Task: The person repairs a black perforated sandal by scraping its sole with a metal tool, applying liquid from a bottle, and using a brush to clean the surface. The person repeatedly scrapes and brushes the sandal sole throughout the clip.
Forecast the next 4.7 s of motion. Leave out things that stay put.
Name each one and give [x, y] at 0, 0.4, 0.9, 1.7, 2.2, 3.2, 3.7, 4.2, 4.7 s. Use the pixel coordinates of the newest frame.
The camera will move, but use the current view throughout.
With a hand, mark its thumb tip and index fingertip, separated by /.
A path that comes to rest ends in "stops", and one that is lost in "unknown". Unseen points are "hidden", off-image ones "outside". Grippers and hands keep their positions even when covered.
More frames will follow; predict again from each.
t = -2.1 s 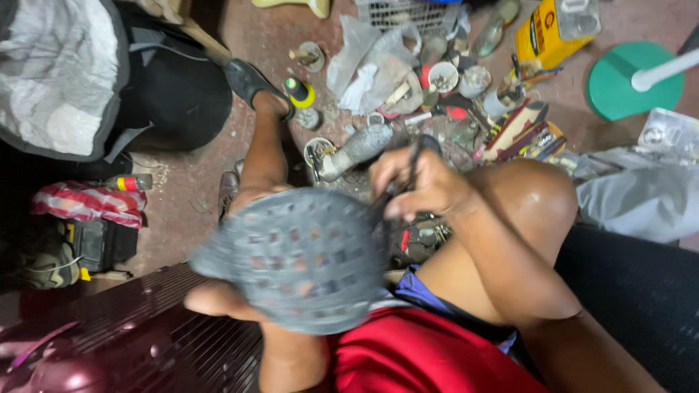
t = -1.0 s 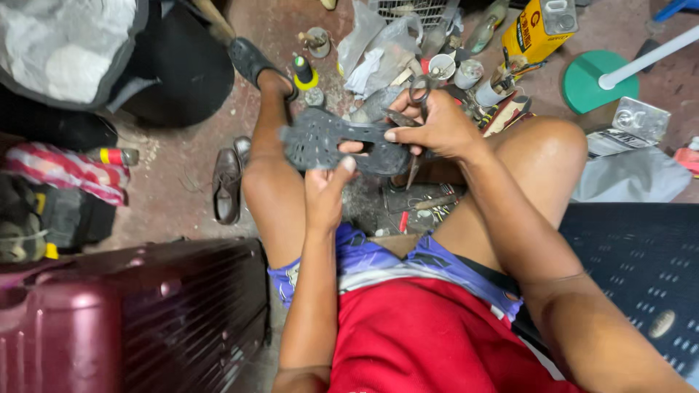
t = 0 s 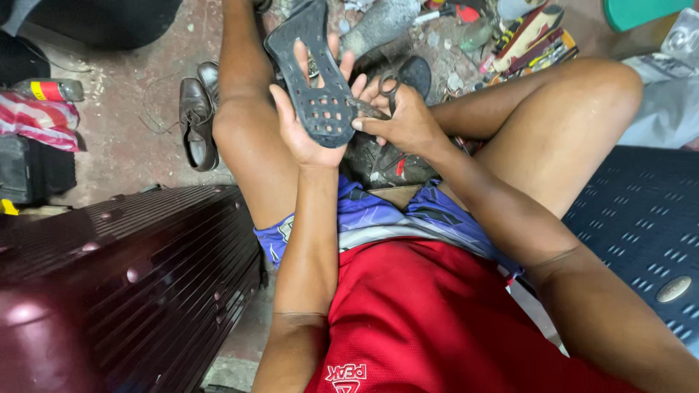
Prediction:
black perforated sandal piece: [312, 79] [324, 60] [355, 17] [355, 21] [356, 25] [363, 21] [360, 21] [363, 23] [369, 20]
metal scissors: [377, 107] [388, 90] [402, 27] [407, 58] [412, 52] [415, 59] [410, 60] [412, 62] [412, 54]
left hand: [272, 89]/[299, 44] [284, 59]/[305, 18] [334, 17]/outside [351, 26]/[346, 1] [352, 25]/[347, 8] [359, 29]/outside [354, 24]/outside [357, 24]/[356, 1] [360, 23]/[358, 8]
right hand: [357, 127]/[364, 110] [363, 103]/[379, 80] [382, 42]/[402, 17] [370, 49]/[384, 36] [370, 51]/[381, 41] [376, 51]/[390, 31] [374, 59]/[383, 46] [377, 57]/[386, 41] [379, 53]/[389, 36]

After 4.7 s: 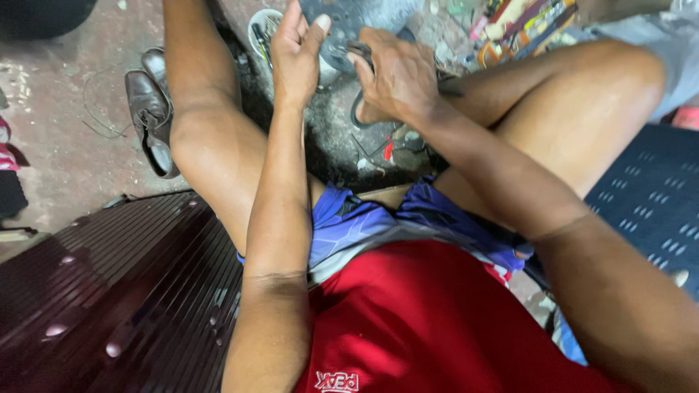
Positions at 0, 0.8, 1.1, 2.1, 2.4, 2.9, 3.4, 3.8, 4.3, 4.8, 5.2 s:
black perforated sandal piece: [336, 22] [341, 43] [337, 34] [334, 31] [332, 33] [338, 27] stops
metal scissors: [393, 62] [412, 68] [402, 66] [399, 70] [402, 61] [397, 65] [399, 64] [399, 63] [404, 61] [404, 68] [403, 67]
left hand: [327, 27]/[321, 9] [317, 36]/[326, 46] [321, 33]/[326, 45] [314, 28]/[311, 45] [311, 31]/[311, 48] [316, 26]/[315, 44] [315, 27]/[317, 44] [315, 28]/[320, 46] [319, 26]/[324, 46] [315, 26]/[323, 43] [315, 32]/[328, 38]

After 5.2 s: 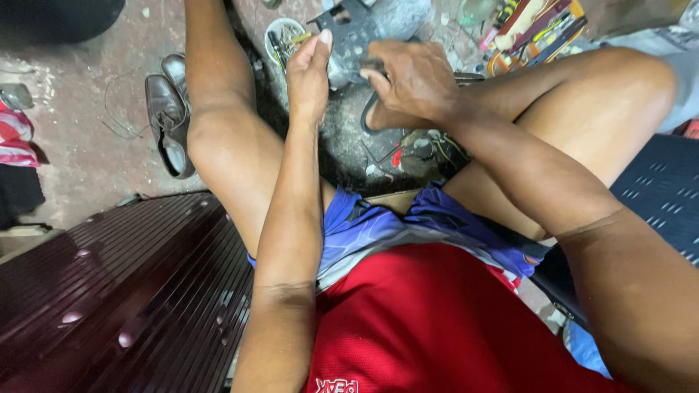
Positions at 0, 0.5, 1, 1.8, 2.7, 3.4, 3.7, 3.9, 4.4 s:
black perforated sandal piece: [347, 35] [351, 39] [353, 46] [351, 51] [344, 52] [329, 62] [254, 76] [189, 111] [198, 201]
metal scissors: [413, 72] [404, 75] [409, 75] [414, 79] [394, 98] [421, 52] [424, 54] [419, 62] [388, 81]
left hand: [327, 39]/[340, 45] [337, 44]/[339, 65] [340, 46]/[348, 57] [332, 47]/[339, 63] [317, 41]/[321, 51] [321, 76]/[315, 67] [222, 68]/[238, 67] [161, 121]/[172, 112] [167, 203]/[180, 204]
right hand: [367, 78]/[373, 60] [360, 68]/[369, 45] [361, 70]/[372, 54] [369, 88]/[373, 65] [365, 99]/[372, 84] [382, 64]/[413, 61] [393, 34]/[401, 44] [392, 27]/[400, 36] [360, 62]/[367, 56]

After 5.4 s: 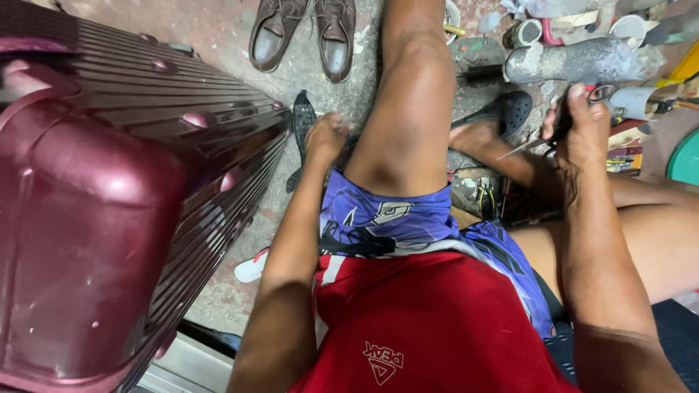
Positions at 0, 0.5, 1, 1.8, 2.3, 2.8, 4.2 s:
black perforated sandal piece: hidden hidden hidden hidden [357, 27] hidden [564, 76]
metal scissors: [552, 133] [658, 159] outside [548, 211] [499, 200] [498, 202] hidden
left hand: [348, 130]/[337, 116] [353, 117]/[351, 114] [364, 83]/[358, 87] unknown
right hand: [572, 90]/[563, 104] [655, 126]/[661, 140] [673, 223]/[675, 231] [506, 220]/[509, 226] [491, 211]/[489, 215] [498, 211]/[502, 217] [545, 161]/[550, 157]

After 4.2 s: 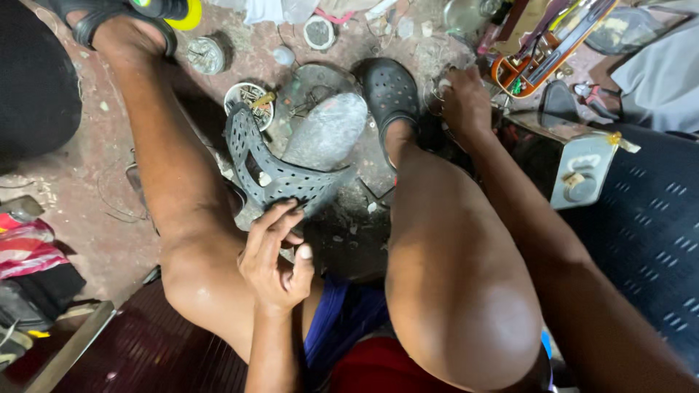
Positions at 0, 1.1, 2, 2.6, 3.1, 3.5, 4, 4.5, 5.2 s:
black perforated sandal piece: [273, 172] [284, 209] stops
clear glass bottle with green label: [467, 15] hidden [452, 42] [426, 115] [427, 117] [424, 120] [425, 118] [426, 121] [439, 109]
small whitish scrubbing pad: hidden [464, 97] hidden hidden [469, 66] [469, 70] [464, 63] [463, 69] [484, 63]
left hand: [306, 241]/[297, 216] [405, 154]/[411, 153] [411, 127]/[410, 126] [433, 126]/[415, 83] [440, 130]/[412, 93] [442, 131]/[412, 95] [447, 129]/[415, 101] [448, 129]/[414, 102] [454, 123]/[421, 82]
right hand: [446, 93]/[448, 85] [463, 101]/[470, 100] [466, 35]/[483, 23] [460, 97]/[459, 83] [468, 67]/[471, 62] [470, 65]/[468, 55] [466, 57]/[453, 55] [465, 64]/[454, 59] [471, 70]/[481, 47]

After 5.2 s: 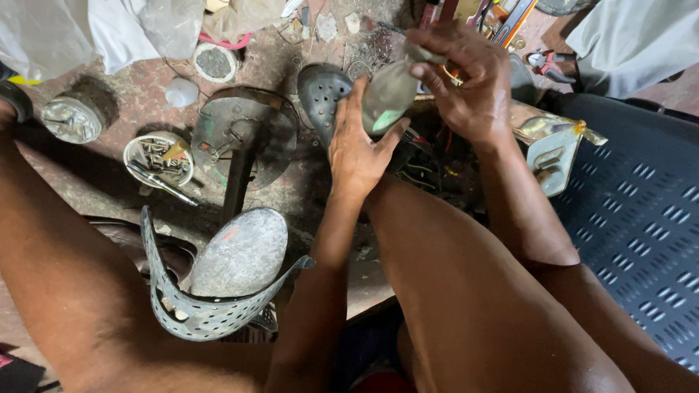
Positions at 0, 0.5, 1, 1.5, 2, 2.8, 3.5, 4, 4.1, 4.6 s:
black perforated sandal piece: [202, 309] [202, 309] [202, 309] [181, 343] [125, 392] [149, 352] [126, 382] outside [116, 383] [98, 379]
clear glass bottle with green label: [390, 96] [406, 11] outside outside outside hidden hidden hidden hidden hidden
small whitish scrubbing pad: [424, 55] [434, 69] [447, 89] [467, 118] outside outside outside [85, 387] [114, 387] [116, 391]
left hand: [404, 125]/[358, 78] [369, 166]/[354, 149] [314, 288]/[306, 265] [153, 309]/[167, 279] [104, 374]/[55, 326] [88, 336]/[80, 312] [95, 348]/[102, 381] [52, 382]/outside [66, 354]/[62, 350] [47, 359]/[20, 334]
right hand: [409, 65]/[416, 35] [434, 3]/outside outside [477, 115]/[460, 92] outside outside outside [99, 381]/outside [107, 383]/[87, 390] outside

